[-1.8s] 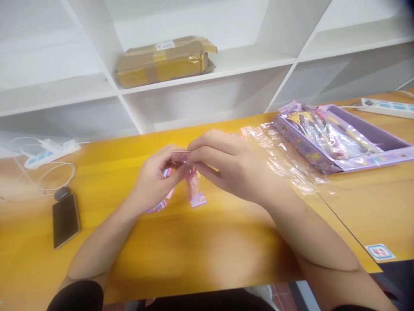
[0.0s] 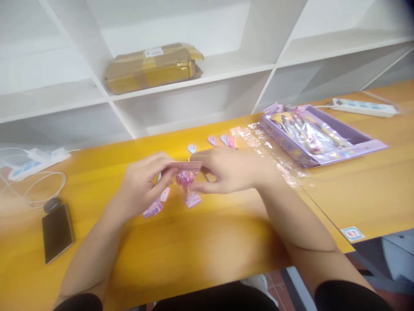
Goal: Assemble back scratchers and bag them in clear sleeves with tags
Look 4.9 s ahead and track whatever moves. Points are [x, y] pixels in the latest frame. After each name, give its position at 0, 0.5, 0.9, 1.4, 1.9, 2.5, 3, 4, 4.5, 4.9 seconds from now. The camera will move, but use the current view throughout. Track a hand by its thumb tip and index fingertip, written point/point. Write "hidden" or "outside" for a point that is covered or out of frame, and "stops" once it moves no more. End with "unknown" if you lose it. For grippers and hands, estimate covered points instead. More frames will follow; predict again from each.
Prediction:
pink back scratcher in clear sleeve: [186, 179] [235, 148] [275, 138] [321, 127] stops
smartphone: [58, 232] [58, 232] [58, 232] [58, 232] [58, 232] [58, 232] [58, 232] [58, 232] [60, 230] [71, 238]
left hand: [175, 172]/[182, 173] [178, 201]/[183, 179] [178, 206]/[183, 205] [180, 199]/[186, 201] [173, 175]/[172, 174] [194, 189]/[189, 164] [192, 187]/[189, 167] [74, 181]/[62, 182] [83, 215]/[61, 220] [90, 223]/[74, 222]
right hand: [191, 185]/[201, 179] [212, 174]/[214, 176] unknown

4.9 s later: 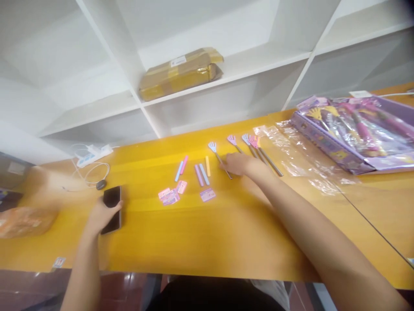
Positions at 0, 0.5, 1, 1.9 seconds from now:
smartphone: [111, 209] [185, 200] stops
left hand: [124, 202]/[113, 199] [184, 192]/[181, 180] [177, 207]/[182, 186] [184, 207]/[182, 186]
right hand: [220, 165]/[227, 166] [181, 218]/[182, 198] [185, 213]/[188, 196] [188, 222]/[188, 196]

